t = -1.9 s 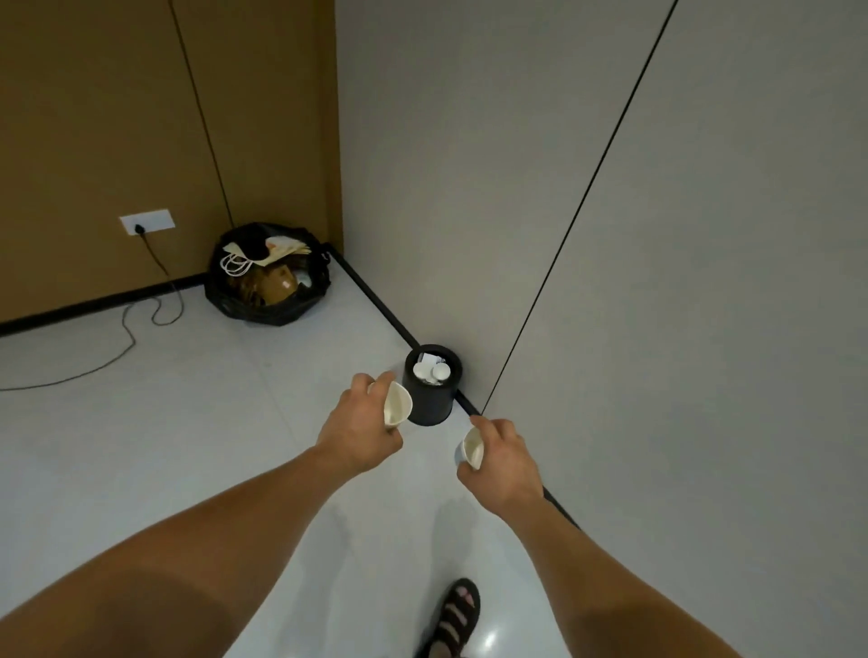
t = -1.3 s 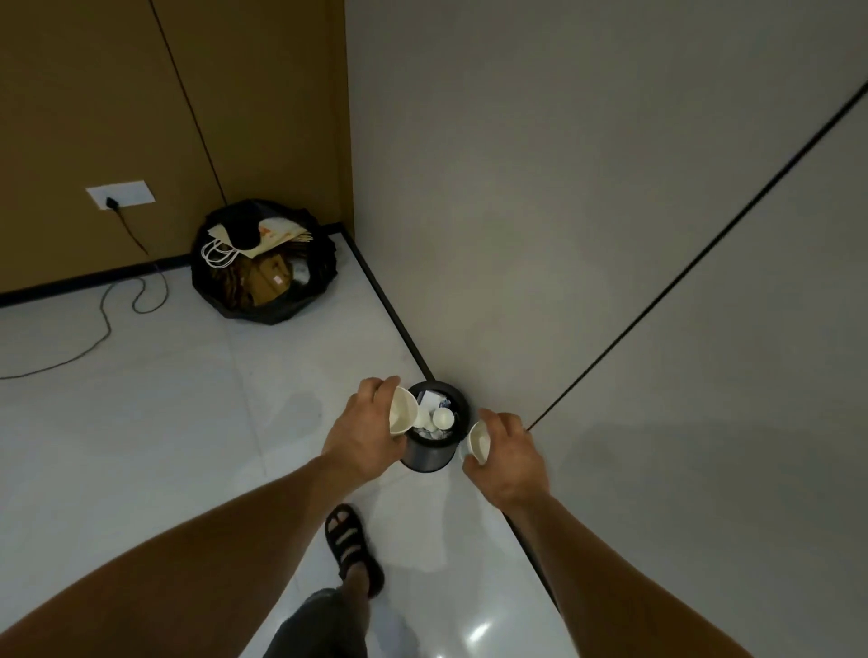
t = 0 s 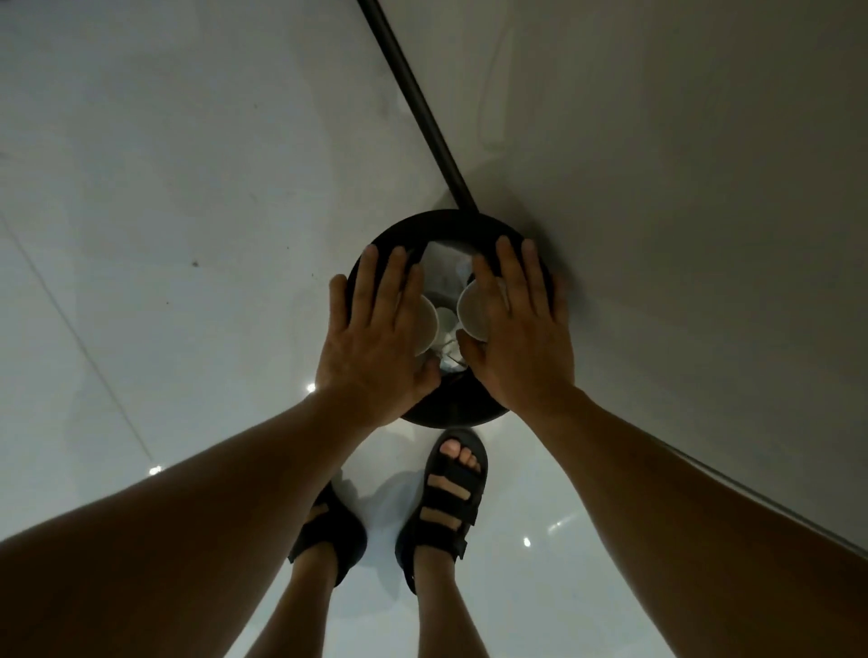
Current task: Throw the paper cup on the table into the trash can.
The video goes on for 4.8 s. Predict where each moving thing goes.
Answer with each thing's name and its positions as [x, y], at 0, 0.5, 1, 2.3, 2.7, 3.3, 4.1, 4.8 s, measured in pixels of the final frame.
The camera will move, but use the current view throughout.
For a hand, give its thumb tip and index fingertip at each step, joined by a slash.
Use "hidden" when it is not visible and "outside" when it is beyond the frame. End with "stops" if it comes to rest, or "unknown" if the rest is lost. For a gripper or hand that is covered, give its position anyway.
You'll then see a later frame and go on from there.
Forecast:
blue and white paper cup: [473, 309] [478, 333] stops
left hand: [438, 355]/[410, 266] [436, 370]/[402, 270] [68, 534]/outside unknown
right hand: [459, 331]/[486, 256] [455, 349]/[488, 257] [368, 515]/[489, 259] unknown

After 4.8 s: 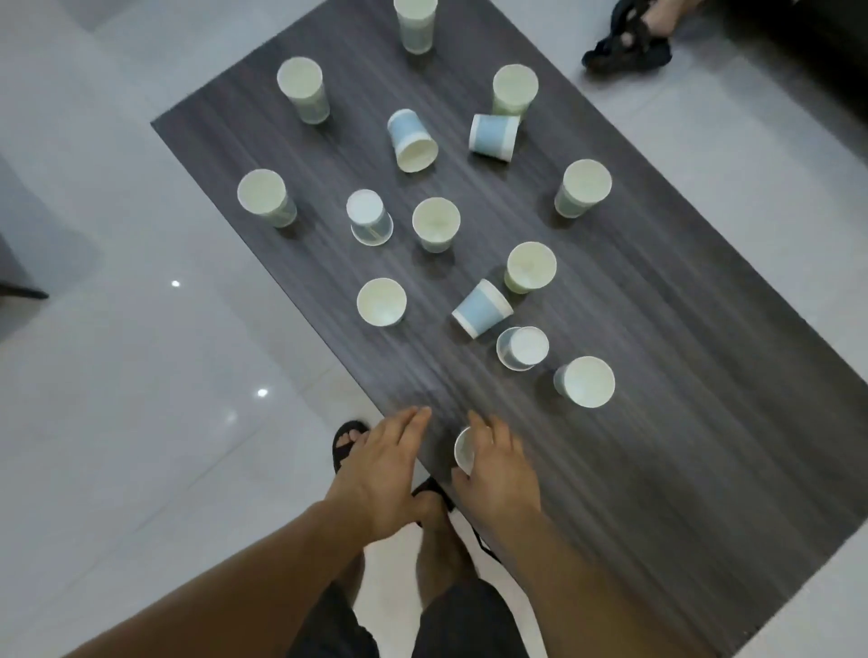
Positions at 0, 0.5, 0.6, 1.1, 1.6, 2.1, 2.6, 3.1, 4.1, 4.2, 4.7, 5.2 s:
blue and white paper cup: [465, 449] [491, 391] [488, 380] [501, 381] [534, 516] hidden hidden hidden hidden hidden outside outside
blue and white paper cup: [585, 381] [585, 381] [576, 377] [568, 419] [600, 606] outside hidden hidden hidden hidden outside outside
left hand: [440, 489]/[427, 402] [495, 421]/[490, 358] [496, 408]/[486, 347] [503, 412]/[504, 332] [496, 568]/[594, 440] unknown
right hand: [452, 464]/[472, 407] [526, 377]/[546, 352] [549, 366]/[599, 331] [556, 429]/[594, 382] [570, 651]/[681, 614] outside unknown

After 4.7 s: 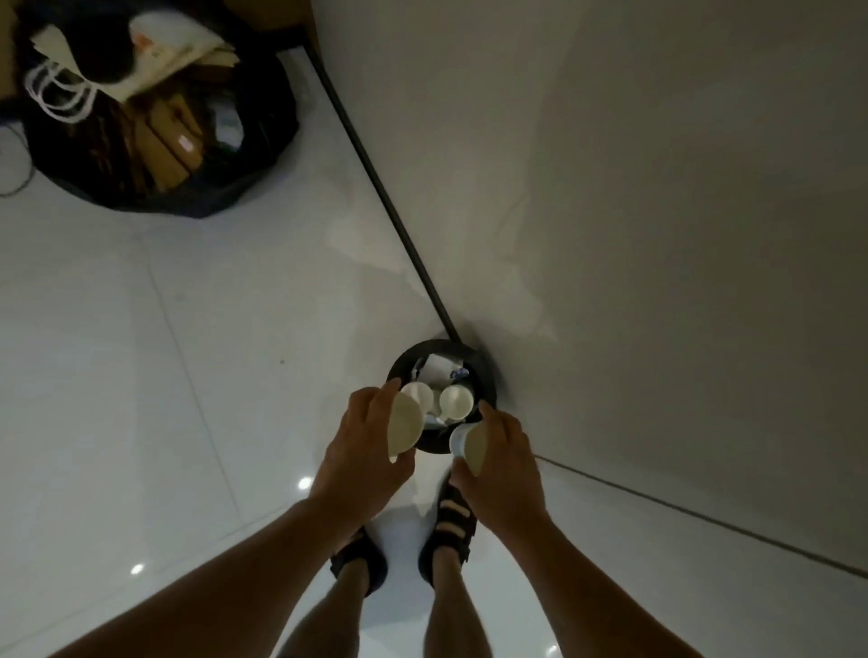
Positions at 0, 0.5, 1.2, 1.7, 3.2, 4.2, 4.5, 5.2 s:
blue and white paper cup: [403, 423] [429, 401] [423, 399] [423, 399] hidden hidden hidden hidden
blue and white paper cup: [469, 445] [455, 403] [456, 394] [456, 394] hidden hidden hidden hidden
left hand: [417, 450]/[395, 378] [434, 421]/[424, 379] [442, 413]/[423, 365] [404, 405]/[372, 364] unknown
right hand: [452, 459]/[480, 401] [444, 419]/[458, 378] [442, 410]/[464, 361] [440, 415]/[463, 357] unknown

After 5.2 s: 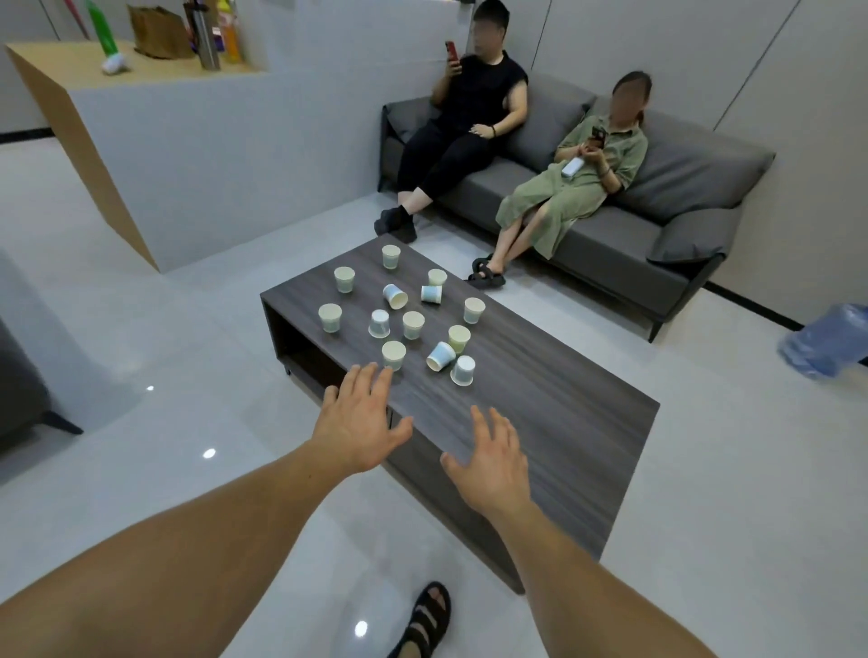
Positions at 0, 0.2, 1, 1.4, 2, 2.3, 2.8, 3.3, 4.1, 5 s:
blue and white paper cup: [464, 370] [464, 370] [464, 370] [458, 367] [422, 330] [409, 330] [428, 302] [470, 288] outside hidden
blue and white paper cup: [441, 357] [441, 357] [441, 357] [441, 357] [441, 357] [438, 360] [467, 325] [505, 329] outside hidden
left hand: [411, 413]/[385, 361] [416, 358]/[394, 317] [425, 339]/[423, 319] [435, 360]/[436, 338] [424, 333]/[422, 314] [410, 334]/[408, 312] [432, 305]/[431, 284] [466, 292]/[484, 265] outside unknown
right hand: [445, 450]/[479, 403] [449, 399]/[474, 358] [449, 362]/[467, 346] [456, 363]/[468, 357] [450, 336]/[455, 347] [432, 347]/[456, 358] [459, 325]/[476, 321] [494, 329]/[529, 327] outside unknown

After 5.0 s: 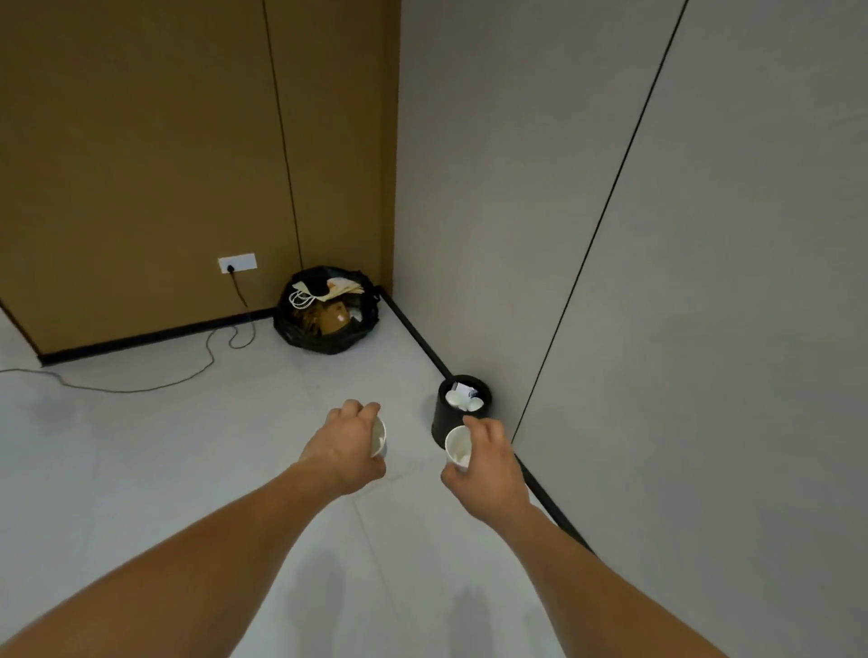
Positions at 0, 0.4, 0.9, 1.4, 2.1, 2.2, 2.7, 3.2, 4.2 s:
blue and white paper cup: [377, 437] [455, 357] [474, 316] [465, 365] [461, 401] [462, 403] [456, 405] [456, 405] hidden
blue and white paper cup: [458, 448] [505, 367] [505, 322] [487, 365] [474, 394] [472, 395] [470, 398] [470, 398] hidden
left hand: [386, 460]/[377, 400] [460, 370]/[456, 332] [477, 320]/[475, 297] [467, 367]/[465, 352] [459, 400]/[459, 387] [463, 403]/[459, 389] [463, 403]/[458, 389] [433, 368]/[423, 353] [384, 320]/[347, 316]
right hand: [448, 467]/[465, 421] [498, 377]/[511, 349] [498, 332]/[508, 313] [480, 369]/[490, 360] [470, 401]/[477, 386] [468, 401]/[473, 385] [466, 408]/[470, 387] [456, 369]/[460, 350] [398, 310]/[381, 286]

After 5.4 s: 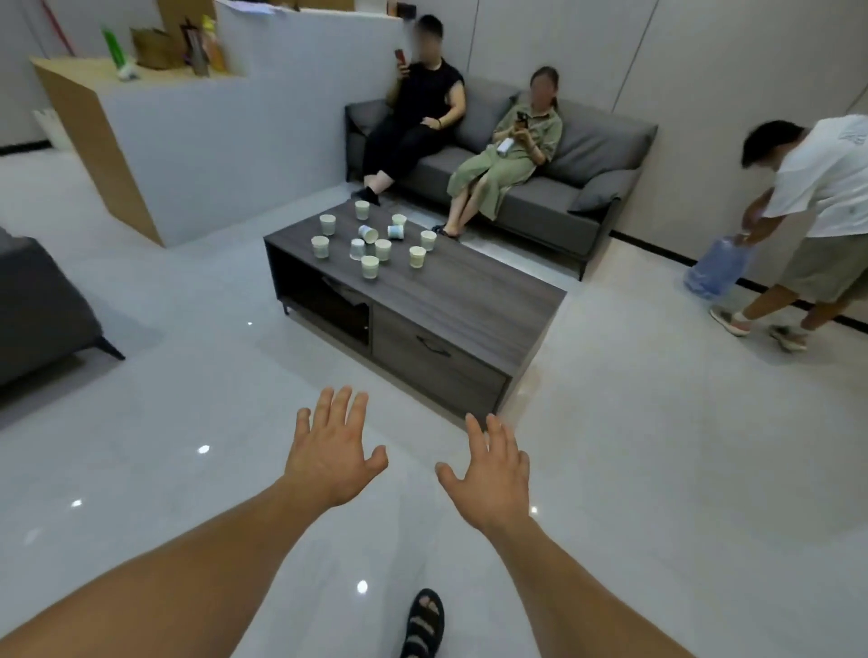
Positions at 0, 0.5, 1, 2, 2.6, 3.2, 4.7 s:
blue and white paper cup: [370, 267] [370, 267] [370, 267] [370, 267] [369, 263] [373, 261] [495, 359]
green and white paper cup: [416, 256] [416, 256] [416, 256] [416, 256] [416, 256] [406, 265] [446, 413]
left hand: [383, 441]/[359, 386] [346, 314]/[320, 280] [323, 236]/[308, 209] [353, 254]/[346, 240] [369, 259]/[372, 252] [372, 263]/[377, 241] [468, 341]/[512, 340]
right hand: [440, 456]/[473, 411] [396, 312]/[413, 279] [361, 247]/[379, 228] [360, 260]/[370, 248] [368, 246]/[377, 248] [400, 265]/[409, 258] [438, 393]/[475, 414]

